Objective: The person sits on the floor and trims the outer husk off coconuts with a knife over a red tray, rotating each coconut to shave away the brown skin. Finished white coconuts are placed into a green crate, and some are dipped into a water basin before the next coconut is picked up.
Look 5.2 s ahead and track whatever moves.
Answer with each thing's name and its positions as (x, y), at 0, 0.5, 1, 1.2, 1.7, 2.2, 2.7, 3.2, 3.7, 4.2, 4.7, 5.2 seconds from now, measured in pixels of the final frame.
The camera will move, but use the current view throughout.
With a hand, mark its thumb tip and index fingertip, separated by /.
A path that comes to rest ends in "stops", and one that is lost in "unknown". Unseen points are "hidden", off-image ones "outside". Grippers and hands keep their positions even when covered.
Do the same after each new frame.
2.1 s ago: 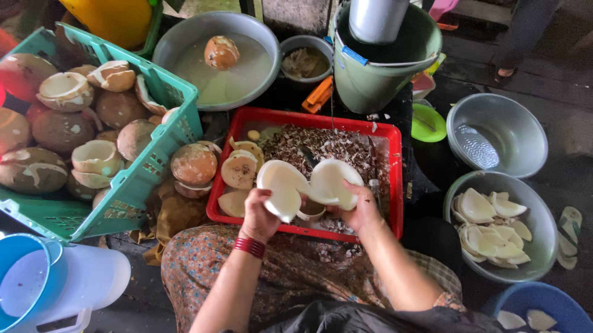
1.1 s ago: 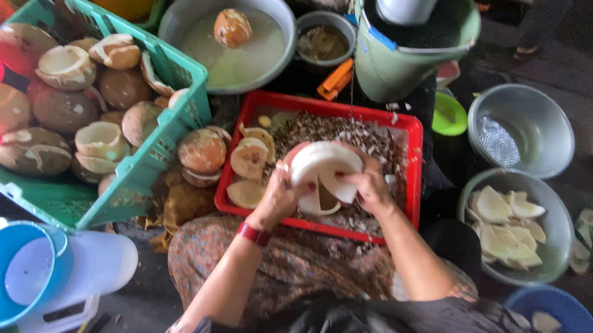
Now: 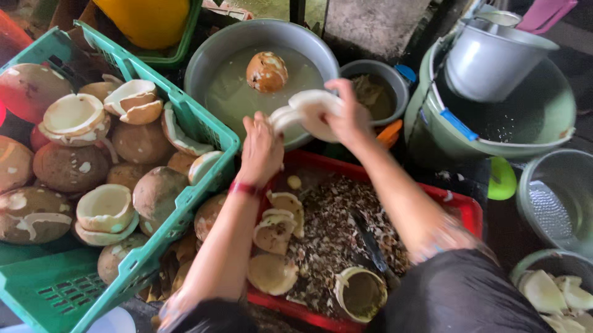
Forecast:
white peeled coconut pieces: (308, 113) (280, 120) (287, 93) (301, 104) (448, 222) (587, 332) outside outside outside outside hidden hidden
black-handled knife: (371, 244) (371, 244) (371, 244) (371, 244) (371, 244) (371, 244) (371, 244) (372, 249) (424, 282) (409, 276) (406, 262) (398, 259)
small brown coconut: (159, 194) (159, 194) (159, 194) (159, 194) (159, 194) (159, 194) (159, 194) (159, 194) (159, 194) (159, 194) (159, 194) (163, 166)
left hand: (281, 135)/(271, 119) (272, 128)/(271, 127) (257, 106)/(262, 98) (268, 114)/(267, 103) (409, 227)/(406, 189) (409, 243)/(421, 214) (294, 200)/(291, 182) (300, 214)/(300, 198) (292, 219)/(294, 205) (287, 214)/(289, 201) (244, 200)/(224, 181) (199, 159)/(181, 146)
right hand: (329, 116)/(331, 92) (289, 121)/(288, 98) (312, 88)/(312, 67) (337, 99)/(339, 81) (422, 195)/(411, 180) (553, 316)/(545, 295) outside (401, 276)/(388, 246) (413, 234)/(400, 229) (397, 262)/(395, 239) (395, 248)/(396, 232) (388, 249)/(391, 234)

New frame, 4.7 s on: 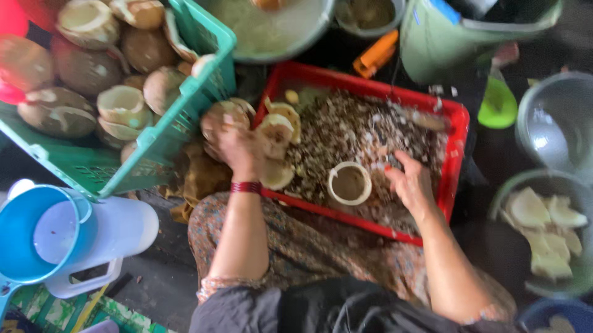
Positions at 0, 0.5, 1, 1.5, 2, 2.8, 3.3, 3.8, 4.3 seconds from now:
black-handled knife: (393, 162) (388, 166) (378, 167) (395, 169) (388, 164) (392, 159) (347, 128) (200, 21) (186, 21)
small brown coconut: (164, 90) (170, 72) (158, 38) (272, 19) (265, 22) stops
curved coconut shard: (179, 39) (179, 39) (179, 39) (179, 39) (194, 51) (266, 12) hidden hidden hidden
cracked coconut half: (139, 11) (139, 11) (139, 11) (139, 11) (139, 11) (139, 11) (139, 11) (139, 11) outside
round brown coconut: (146, 49) (146, 49) (146, 49) (146, 49) (146, 49) (146, 49) (166, 50) (161, 47) (141, 22)
left hand: (248, 126)/(228, 106) (204, 82)/(186, 67) (199, 49)/(150, 23) (296, 45)/(288, 4) (191, 51)/(191, 42) (280, 30)/(272, 0) (174, 45)/(160, 37) (163, 48)/(166, 45) (178, 34)/(162, 29)
right hand: (390, 172)/(393, 159) (384, 176)/(388, 163) (379, 182)/(383, 163) (387, 180)/(394, 162) (392, 180)/(395, 164) (391, 167)/(386, 164) (360, 139)/(356, 126) (216, 49)/(208, 46) outside

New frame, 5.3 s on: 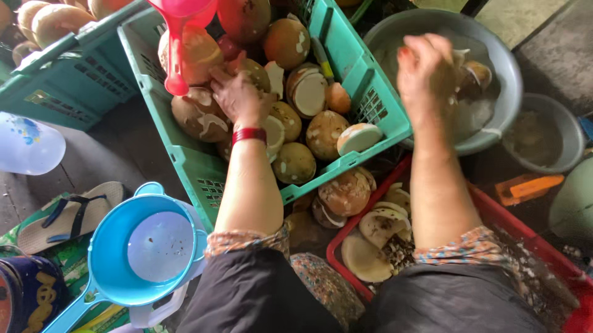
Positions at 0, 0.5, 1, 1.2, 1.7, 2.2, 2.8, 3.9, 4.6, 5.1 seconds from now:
round brown coconut: (415, 79) (469, 85) stops
round brown coconut: (248, 79) (294, 51) (456, 112) (429, 108) stops
pink plastic water scoop: (183, 11) (183, 11) (183, 11) (183, 11) outside (454, 19) (454, 14) (192, 40) stops
large white-streaked brown coconut: (199, 115) (199, 115) (199, 115) (199, 115) (199, 115) (199, 115) (198, 110) (478, 102) (489, 99) (508, 201)
left hand: (262, 80)/(237, 55) (311, 76)/(280, 34) (231, 83)/(193, 64) (221, 90)/(171, 61) (181, 33)/(150, 15) (398, 81)/(406, 58) (243, 87)/(208, 86) (443, 111)/(435, 57) (400, 113)/(383, 116) (427, 175)/(428, 154)
right hand: (395, 67)/(397, 53) (357, 75)/(358, 33) (441, 119)/(470, 90) (421, 128)/(419, 108) (407, 128)/(454, 101) (446, 108)/(435, 103) (420, 82)/(416, 66) (442, 104)/(442, 91) (456, 92)/(476, 79) (464, 204)/(525, 165)

